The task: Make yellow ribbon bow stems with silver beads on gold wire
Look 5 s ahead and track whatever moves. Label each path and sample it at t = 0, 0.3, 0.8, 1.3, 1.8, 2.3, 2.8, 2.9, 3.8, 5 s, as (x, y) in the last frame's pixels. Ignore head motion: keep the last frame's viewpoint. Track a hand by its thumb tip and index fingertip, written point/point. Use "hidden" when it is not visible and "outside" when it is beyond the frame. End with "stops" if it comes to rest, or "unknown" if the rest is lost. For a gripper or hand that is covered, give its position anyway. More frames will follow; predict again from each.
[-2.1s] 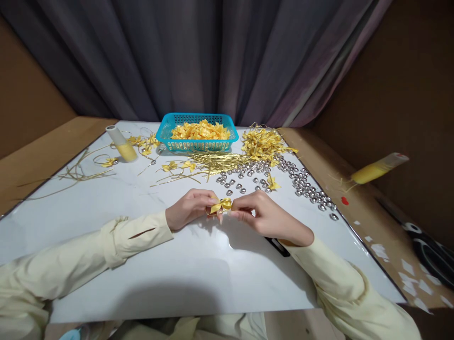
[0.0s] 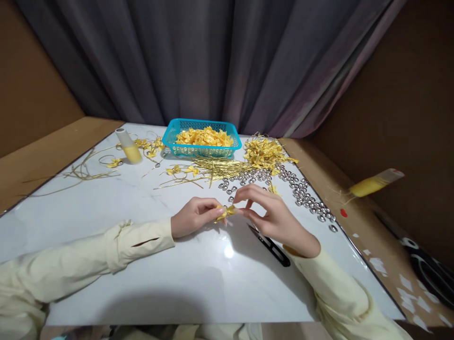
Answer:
yellow ribbon bow with gold wire and silver bead: (226, 212) (226, 213) (226, 212) (223, 211) (224, 209) (225, 208) (227, 208) (226, 208) (225, 209) (226, 202)
left hand: (227, 210)/(226, 221) (227, 211)/(225, 223) (225, 211)/(225, 221) (226, 207)/(225, 219) (223, 208)/(225, 217) (225, 209)/(227, 217) (225, 209)/(228, 217) (225, 209)/(228, 217) (226, 210)/(225, 219) (223, 203)/(223, 212)
right hand: (240, 207)/(236, 207) (240, 208)/(232, 214) (237, 206)/(233, 210) (238, 209)/(227, 211) (239, 208)/(227, 210) (236, 205)/(232, 210) (232, 204)/(233, 203) (232, 202)/(234, 202) (227, 204)/(235, 215) (225, 217)/(236, 230)

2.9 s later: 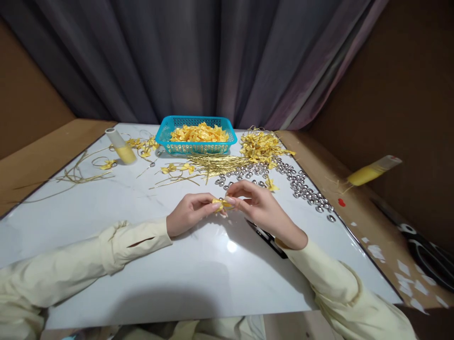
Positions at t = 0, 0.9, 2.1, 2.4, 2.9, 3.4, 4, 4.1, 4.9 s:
yellow ribbon bow with gold wire and silver bead: (221, 204) (220, 205) (221, 198) (220, 198) (221, 198) (217, 194) (212, 188) (212, 188) (219, 197)
left hand: (221, 204)/(224, 213) (221, 206)/(221, 215) (218, 199)/(219, 208) (216, 199)/(220, 209) (218, 200)/(220, 208) (215, 194)/(217, 202) (211, 186)/(212, 195) (210, 185)/(212, 193) (219, 198)/(220, 205)
right hand: (226, 198)/(229, 197) (222, 199)/(231, 210) (220, 213)/(232, 225) (229, 206)/(235, 220) (224, 214)/(231, 203) (233, 201)/(237, 197) (224, 221)/(221, 221) (222, 219)/(221, 220) (226, 195)/(226, 199)

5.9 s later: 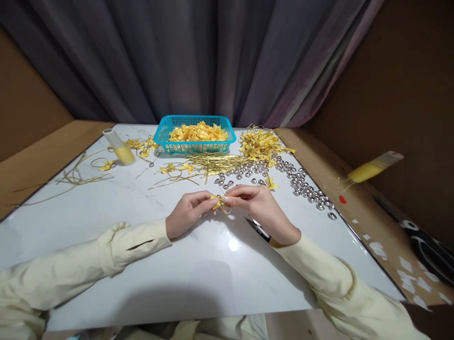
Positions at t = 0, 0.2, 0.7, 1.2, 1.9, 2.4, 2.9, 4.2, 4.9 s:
yellow ribbon bow with gold wire and silver bead: (219, 201) (218, 202) (220, 206) (223, 203) (222, 201) (217, 193) (213, 189) stops
left hand: (218, 200)/(219, 210) (213, 196)/(217, 211) (220, 202)/(222, 213) (220, 203)/(221, 213) (220, 201)/(219, 210) (216, 191)/(215, 201) (212, 188)/(213, 197) (214, 188)/(214, 196) (213, 187)/(215, 192)
right hand: (223, 198)/(224, 205) (222, 199)/(224, 206) (222, 202)/(224, 207) (228, 197)/(228, 202) (229, 196)/(231, 202) (224, 211)/(225, 214) (224, 201)/(224, 206) (221, 206)/(219, 209) (221, 201)/(218, 203)

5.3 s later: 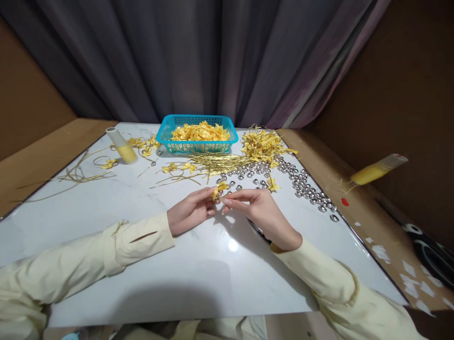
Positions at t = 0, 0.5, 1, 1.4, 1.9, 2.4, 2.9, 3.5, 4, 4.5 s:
yellow ribbon bow with gold wire and silver bead: (219, 191) (221, 192) (221, 195) (222, 197) (224, 199) (223, 197) (223, 199) (223, 201) (223, 197) (220, 195)
left hand: (217, 190)/(219, 194) (217, 191)/(218, 196) (218, 193)/(218, 200) (219, 195)/(218, 203) (222, 198)/(219, 205) (220, 195)/(218, 201) (222, 198)/(220, 203) (223, 199)/(219, 206) (222, 196)/(221, 203) (220, 194)/(219, 200)
right hand: (225, 200)/(221, 206) (224, 201)/(222, 208) (226, 203)/(224, 211) (228, 202)/(226, 211) (239, 204)/(227, 212) (235, 201)/(227, 205) (241, 202)/(230, 212) (240, 202)/(229, 213) (235, 202)/(229, 205) (226, 199)/(225, 202)

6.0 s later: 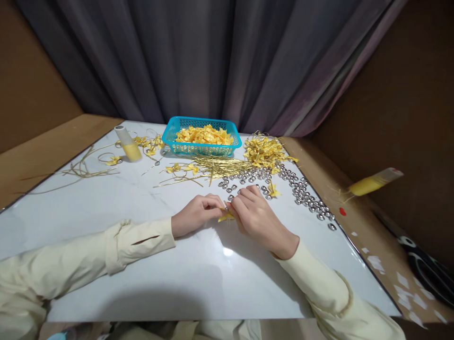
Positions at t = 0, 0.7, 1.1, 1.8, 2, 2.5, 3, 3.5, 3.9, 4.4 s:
right hand: (230, 204)/(235, 217) (225, 207)/(235, 218) (249, 188)/(262, 208) (232, 214)/(234, 222) (233, 216)/(235, 226) (234, 221)/(240, 224) (237, 218)/(235, 216) (236, 218)/(230, 218) (237, 216)/(231, 218) (237, 215)/(236, 215)

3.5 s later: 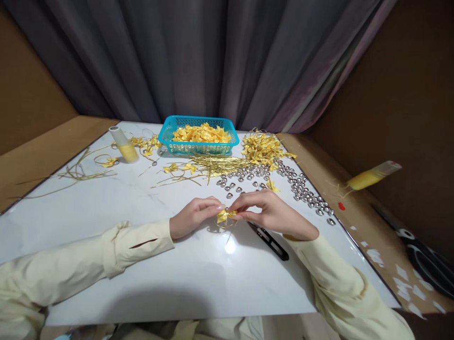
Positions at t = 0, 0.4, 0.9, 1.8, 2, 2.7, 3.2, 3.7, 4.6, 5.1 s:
yellow ribbon bow with gold wire and silver bead: (226, 215) (227, 215) (227, 212) (224, 210) (224, 210) (224, 206) (225, 207) (226, 204) (225, 207) (225, 211)
right hand: (235, 217)/(228, 216) (235, 215)/(229, 216) (235, 214)/(234, 214) (247, 215)/(248, 215) (254, 225)/(245, 225) (228, 219)/(234, 229) (228, 220)/(240, 231) (226, 219)/(227, 227) (230, 205)/(228, 209) (228, 207)/(229, 209)

